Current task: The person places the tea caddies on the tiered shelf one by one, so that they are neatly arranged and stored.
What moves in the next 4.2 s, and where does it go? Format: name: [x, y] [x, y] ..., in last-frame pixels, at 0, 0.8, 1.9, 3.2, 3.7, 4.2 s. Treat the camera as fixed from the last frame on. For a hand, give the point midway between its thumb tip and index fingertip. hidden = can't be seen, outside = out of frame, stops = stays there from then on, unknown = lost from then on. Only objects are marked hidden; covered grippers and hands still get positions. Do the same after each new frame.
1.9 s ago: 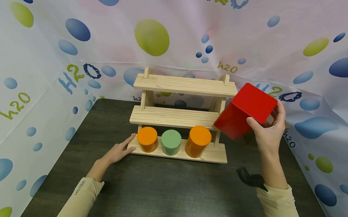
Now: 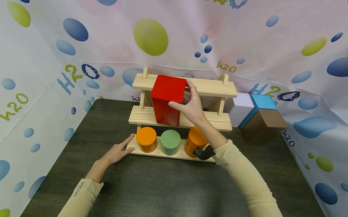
red rectangular tea tin: [168, 100] [161, 100] [150, 98] stops
right hand: [177, 89] [169, 88] [159, 84] [228, 102] [265, 111] [281, 122]

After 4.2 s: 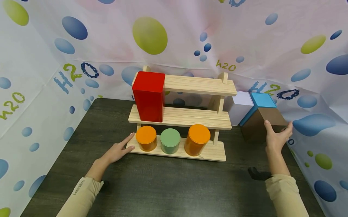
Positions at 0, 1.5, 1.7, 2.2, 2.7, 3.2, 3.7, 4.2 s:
gold rectangular tea tin: [263, 124] [274, 125] [280, 122] [276, 112] [252, 97] [215, 91] [189, 95] [180, 100]
right hand: [281, 121] [294, 124] [300, 122] [296, 112] [271, 92] [233, 84] [202, 85] [191, 87]

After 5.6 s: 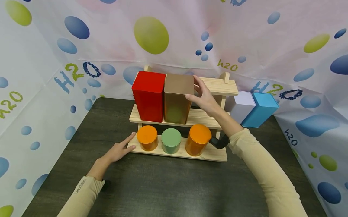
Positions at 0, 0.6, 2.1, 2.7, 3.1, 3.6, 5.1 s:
right hand: [190, 85] [190, 85] [158, 91] [159, 89] [161, 88] [190, 83] [243, 102]

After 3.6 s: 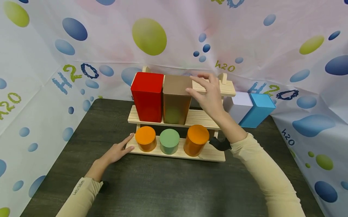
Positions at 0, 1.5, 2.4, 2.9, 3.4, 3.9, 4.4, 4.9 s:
white rectangular tea tin: [239, 108] [239, 108] [237, 110] [237, 113] [237, 113] [240, 118] [251, 112] [266, 98]
right hand: [187, 84] [241, 103] [241, 109] [246, 108] [246, 109] [251, 112] [267, 103] [286, 88]

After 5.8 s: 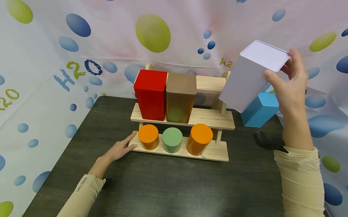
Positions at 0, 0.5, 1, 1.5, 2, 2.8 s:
white rectangular tea tin: [253, 76] [223, 72] [216, 67] [212, 64] [207, 61] [195, 58]
right hand: [277, 58] [245, 53] [231, 48] [227, 47] [221, 45] [207, 43]

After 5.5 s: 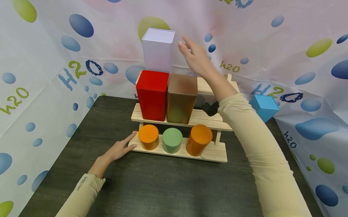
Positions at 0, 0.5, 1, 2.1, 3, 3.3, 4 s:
blue rectangular tea tin: [264, 108] [264, 108] [264, 108] [264, 108] [261, 112] [260, 114] [259, 116]
right hand: [180, 37] [209, 49] [237, 61] [270, 93] [264, 109] [264, 110] [262, 114]

